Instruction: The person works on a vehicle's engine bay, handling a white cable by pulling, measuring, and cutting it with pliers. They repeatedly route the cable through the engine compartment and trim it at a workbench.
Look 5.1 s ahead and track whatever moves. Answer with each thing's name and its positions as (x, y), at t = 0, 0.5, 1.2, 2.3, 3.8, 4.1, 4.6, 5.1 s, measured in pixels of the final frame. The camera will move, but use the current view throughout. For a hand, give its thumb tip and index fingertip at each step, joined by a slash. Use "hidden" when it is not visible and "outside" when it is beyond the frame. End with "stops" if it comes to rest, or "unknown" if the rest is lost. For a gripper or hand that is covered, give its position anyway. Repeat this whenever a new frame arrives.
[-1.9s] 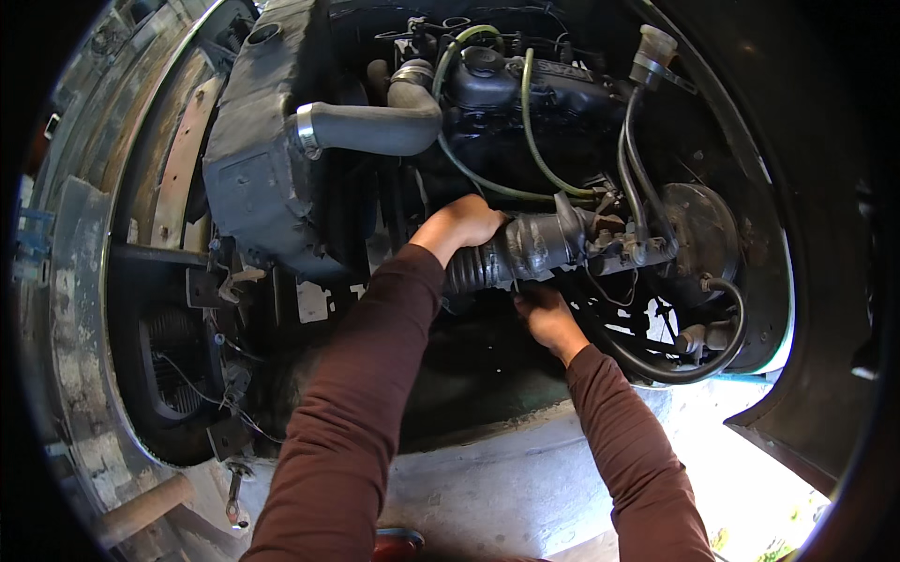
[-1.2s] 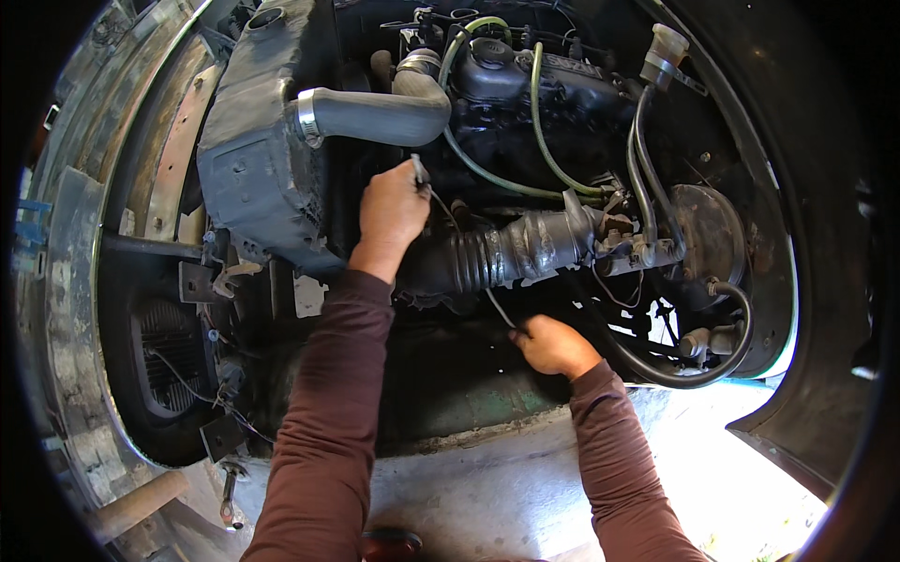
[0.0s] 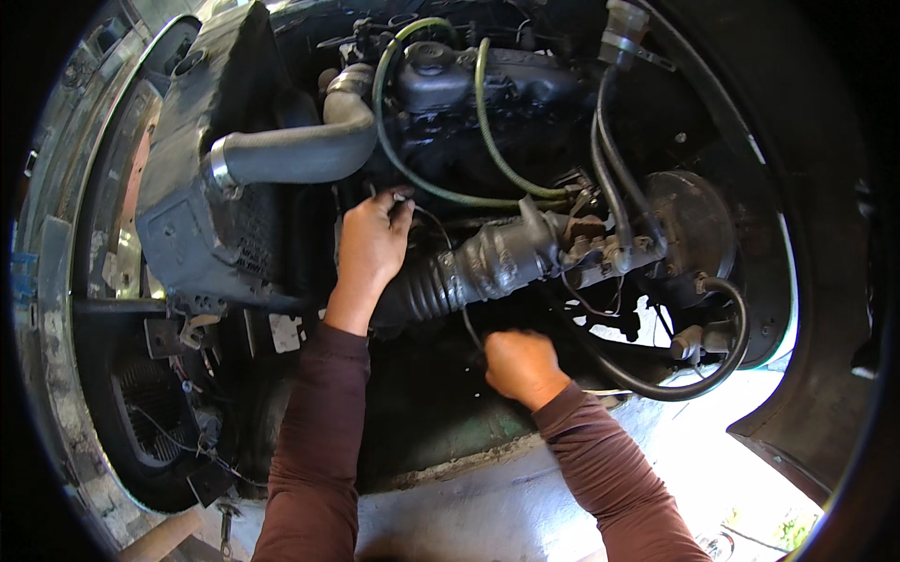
white cable: (461, 302) (466, 308) (466, 306) (464, 312) (477, 338) (450, 341) (463, 341) (464, 340)
left hand: (409, 201)/(406, 193) (436, 207)/(426, 201) (428, 195)/(411, 193) (454, 203)/(448, 195) (471, 221)/(466, 218) (472, 224)/(474, 215) (469, 228)/(464, 220) (475, 225)/(474, 215)
right hand: (495, 366)/(500, 361) (498, 369)/(496, 362) (503, 365)/(502, 358) (501, 357)/(500, 352) (519, 394)/(530, 383) (490, 377)/(491, 367) (505, 374)/(514, 369) (509, 374)/(510, 368)

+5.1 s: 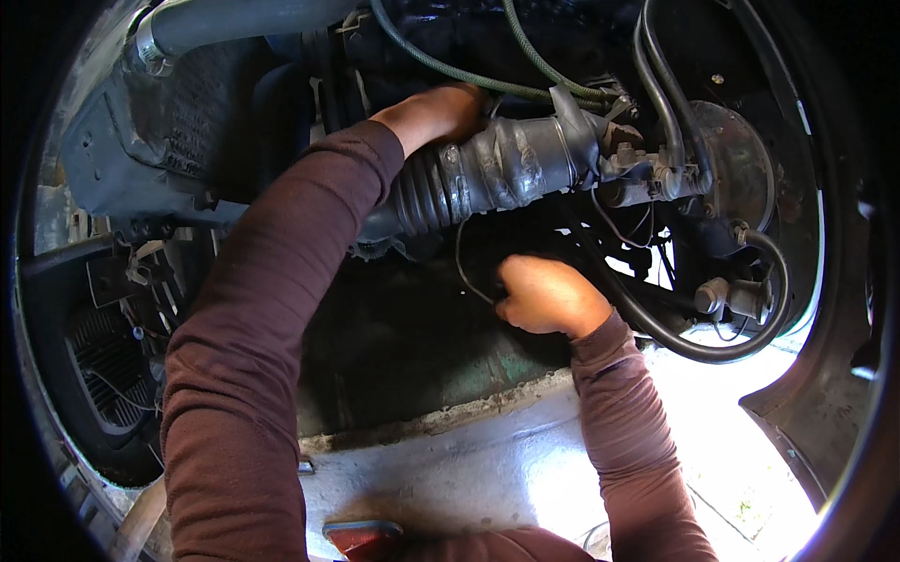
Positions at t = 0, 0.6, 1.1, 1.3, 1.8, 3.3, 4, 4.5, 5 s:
white cable: (458, 260) (453, 256) (456, 254) (461, 254) (464, 258) (501, 302) (498, 298) (501, 297) (491, 317)
left hand: (478, 127)/(477, 118) (471, 128)/(476, 115) (366, 140)/(359, 119) (324, 290)/(315, 250) (337, 382)/(331, 350) (468, 244)/(460, 224) (412, 237)/(424, 211) (455, 236)/(445, 215) (403, 223)/(415, 206)
right hand: (511, 304)/(512, 296) (495, 302)/(493, 297) (488, 276)/(481, 270) (492, 279)/(487, 263) (495, 286)/(499, 260) (517, 263)/(526, 244) (513, 192)/(514, 157) (516, 168)/(525, 153) (537, 139)/(533, 143)

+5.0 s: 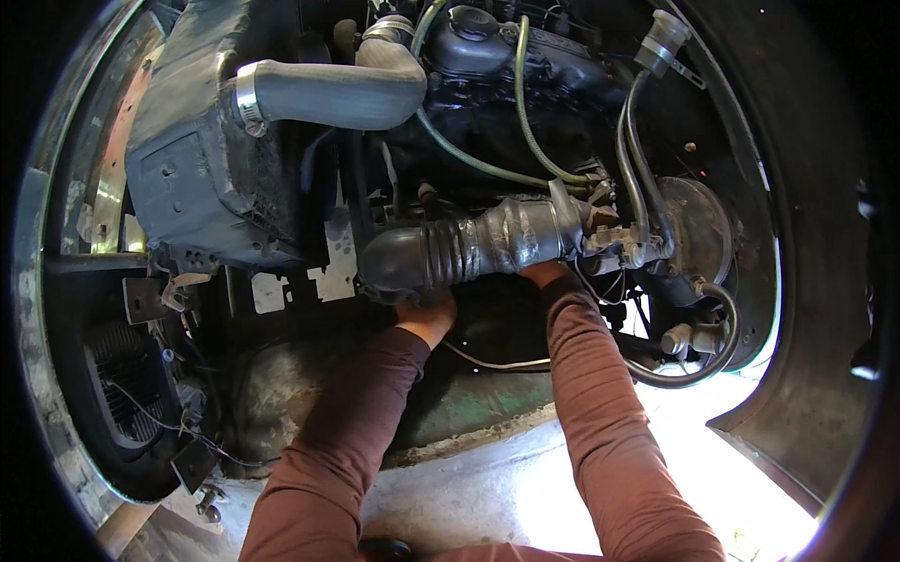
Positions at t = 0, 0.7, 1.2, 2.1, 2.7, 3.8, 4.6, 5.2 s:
white cable: (485, 364) (482, 363) (485, 356) (490, 341) (492, 340) (491, 383) (455, 401) (465, 390)
left hand: (408, 279)/(418, 263) (454, 298)/(451, 286) (467, 282)/(463, 268) (467, 300)/(458, 284) (457, 335)/(461, 322) (476, 384)/(469, 358) (451, 357)/(444, 338) (460, 350)/(449, 337)
right hand: (530, 210)/(526, 212) (573, 191)/(559, 199) (574, 195)/(559, 199) (555, 181)/(526, 183) (553, 177)/(518, 175) unknown

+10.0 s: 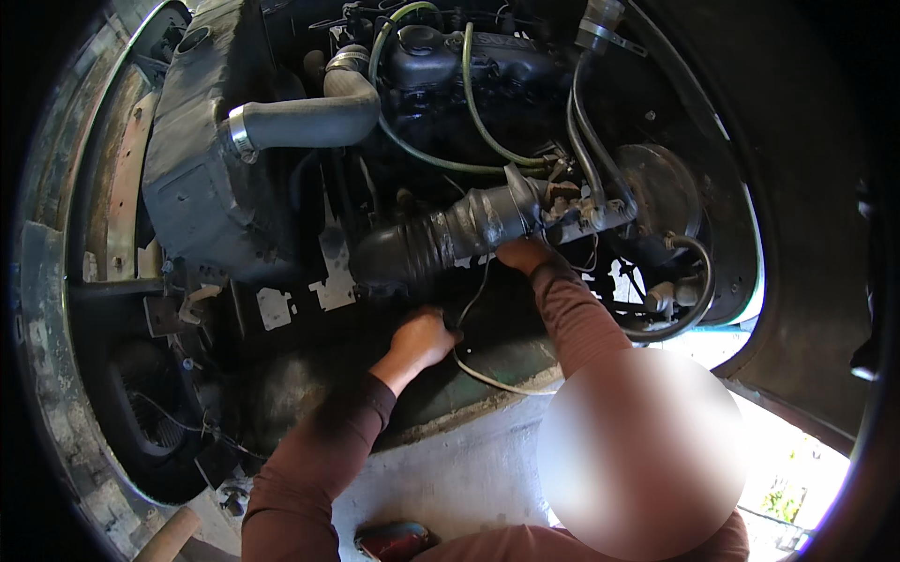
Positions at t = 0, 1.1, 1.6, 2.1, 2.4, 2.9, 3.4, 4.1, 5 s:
white cable: (461, 365) (492, 428) outside outside outside outside outside (100, 508) hidden
left hand: (457, 336)/(441, 322) (469, 410)/(464, 413) outside outside outside outside outside (113, 531)/(113, 531) unknown

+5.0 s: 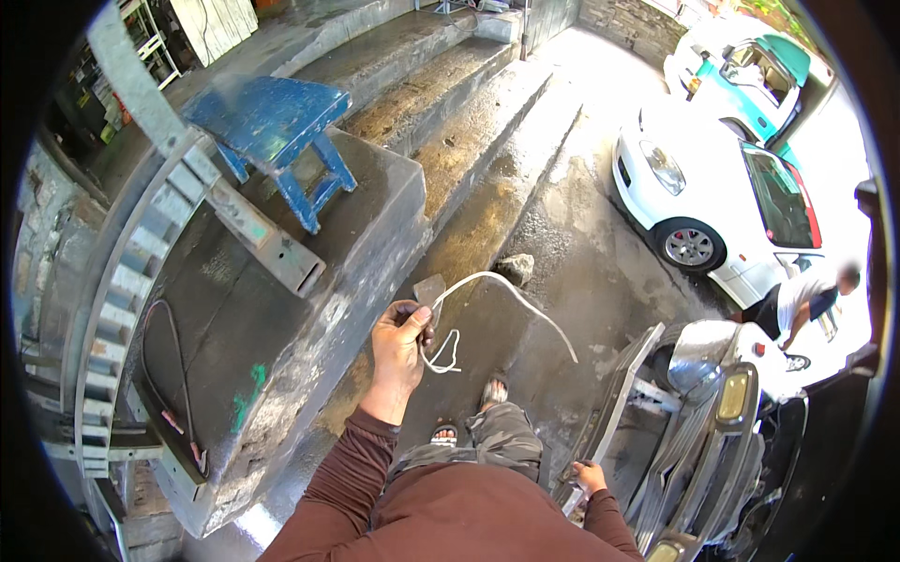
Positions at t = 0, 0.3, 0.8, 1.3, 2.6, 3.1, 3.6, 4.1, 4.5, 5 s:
white cable: (461, 282) (491, 162) (416, 51) (370, 24) outside outside outside outside outside outside
left hand: (424, 313)/(416, 312) (469, 177)/(462, 180) (400, 68)/(400, 72) (364, 30)/(362, 33) outside outside outside outside stops
right hand: (572, 467)/(571, 468) (570, 417)/(571, 416) (555, 171)/(557, 174) (530, 115)/(535, 122) (426, 1)/(426, 5) outside outside outside outside outside

